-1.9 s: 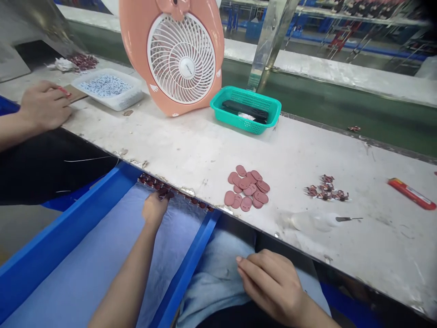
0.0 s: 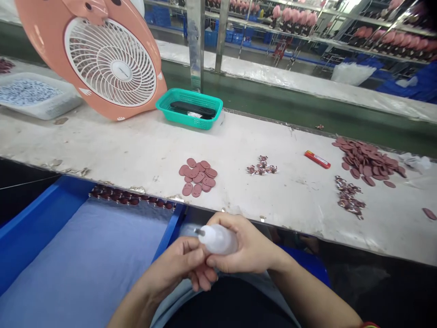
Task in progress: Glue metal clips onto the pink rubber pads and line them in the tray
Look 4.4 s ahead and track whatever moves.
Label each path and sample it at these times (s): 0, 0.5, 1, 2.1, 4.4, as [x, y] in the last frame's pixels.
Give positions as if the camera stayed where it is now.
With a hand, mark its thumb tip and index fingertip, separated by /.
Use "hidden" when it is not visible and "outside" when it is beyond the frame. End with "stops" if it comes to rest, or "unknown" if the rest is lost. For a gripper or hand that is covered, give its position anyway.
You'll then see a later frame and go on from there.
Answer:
translucent glue bottle: [218, 240] [266, 226] [277, 253] [272, 252] [240, 181]
pink oval rubber pad: [203, 260] [200, 232] [205, 239] [206, 238] [207, 224]
left hand: [202, 251]/[211, 263] [191, 232]/[201, 221] [204, 244]/[205, 227] [205, 244]/[205, 227] [206, 218]/[205, 212]
right hand: [208, 266]/[209, 243] [259, 240]/[257, 213] [283, 279]/[262, 233] [271, 258]/[255, 230] [283, 149]/[274, 150]

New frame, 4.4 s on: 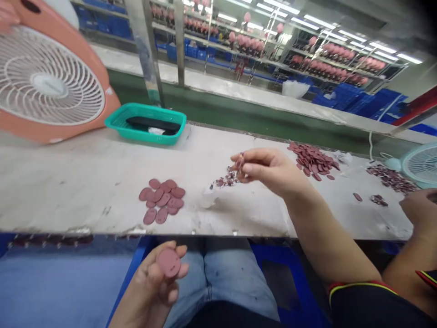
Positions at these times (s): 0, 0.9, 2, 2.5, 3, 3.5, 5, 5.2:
pink oval rubber pad: [169, 263] [171, 305] [176, 301] [175, 311] [178, 289] [173, 286] [81, 256] [80, 249]
small metal clip: [240, 167] [179, 301] [180, 311] outside [186, 296] [178, 286] [84, 249] [85, 245]
left hand: [164, 259]/[169, 246] [167, 298]/[182, 288] [175, 293]/[186, 283] [172, 317]/[186, 299] [180, 281]/[189, 276] [169, 282]/[180, 277] [92, 249]/[84, 252] [94, 247]/[85, 250]
right hand: [238, 168]/[233, 167] [182, 318]/[172, 313] [188, 315]/[176, 317] [201, 323]/[184, 317] [191, 300]/[181, 297] outside/[165, 269] [165, 286]/[159, 285] [173, 279]/[165, 278]

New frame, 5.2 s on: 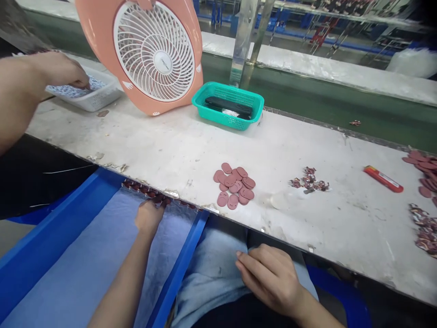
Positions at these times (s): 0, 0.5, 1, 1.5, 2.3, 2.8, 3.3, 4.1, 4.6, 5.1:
translucent glue bottle: [285, 198] [285, 198] [294, 220] [278, 249] outside [366, 326] [359, 322] [354, 311] [321, 201] [287, 195]
pink oval rubber pad: [223, 199] [223, 199] [232, 240] [248, 263] [258, 273] [260, 276] [258, 276] [256, 274] [232, 250] [239, 250]
right hand: [243, 263]/[238, 258] [287, 244]/[292, 236] [279, 224]/[275, 213] [272, 261]/[266, 231] outside/[345, 289] outside/[335, 284] outside/[329, 280] [360, 324]/[323, 273] [333, 224]/[308, 197] [313, 196]/[311, 177]

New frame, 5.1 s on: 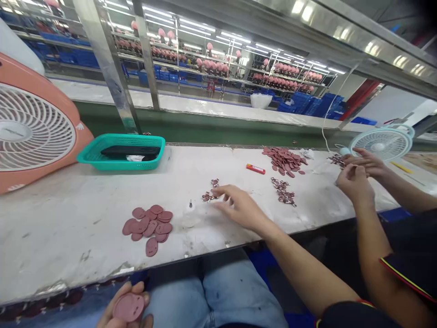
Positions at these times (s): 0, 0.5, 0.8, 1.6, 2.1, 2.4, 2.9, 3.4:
pink oval rubber pad: [140, 308] [148, 303] [172, 299] [179, 302] [177, 304] [177, 305] [172, 306] [167, 314]
small metal clip: hidden [225, 186] [190, 274] [180, 299] [181, 308] [181, 309] [176, 312] [171, 318]
right hand: [215, 206]/[211, 192] [224, 189]/[222, 193] [198, 276]/[188, 275] [189, 302]/[179, 302] [189, 305]/[178, 312] [187, 308]/[175, 313] [182, 310]/[170, 318] [176, 320]/[165, 327]

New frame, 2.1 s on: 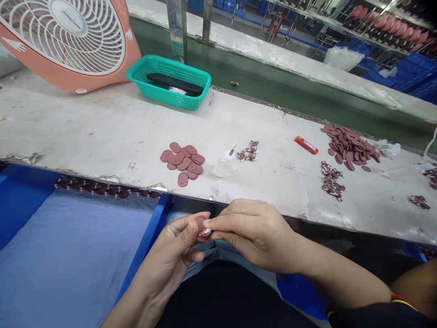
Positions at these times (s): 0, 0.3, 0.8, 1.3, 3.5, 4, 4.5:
pink oval rubber pad: [202, 228] [201, 229] [196, 227] [190, 231] [120, 206] [121, 206] hidden
small metal clip: [206, 232] [204, 233] [199, 233] [193, 235] [122, 203] [122, 203] hidden
left hand: [204, 220]/[206, 217] [202, 222]/[203, 218] [199, 223]/[197, 218] [194, 224]/[194, 219] [125, 204]/[123, 206] [128, 203]/[122, 204] [109, 197]/[102, 195]
right hand: [215, 234]/[204, 235] [212, 235]/[201, 234] [207, 235]/[195, 235] [201, 239]/[190, 240] unknown

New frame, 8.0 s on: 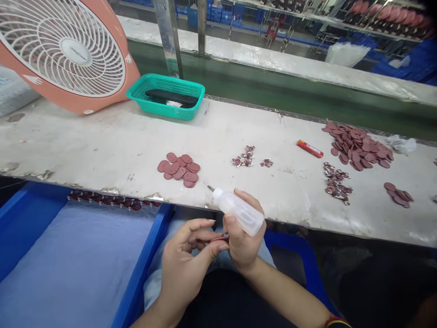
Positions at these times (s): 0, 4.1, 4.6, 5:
translucent glue bottle: [240, 211] [221, 178] stops
pink oval rubber pad: [218, 239] hidden hidden [195, 244]
small metal clip: [266, 163] [266, 163] [266, 162] [207, 235]
right hand: [226, 211]/[235, 193] [231, 189]/[233, 161] [266, 166]/[264, 165] [207, 245]/[206, 235]

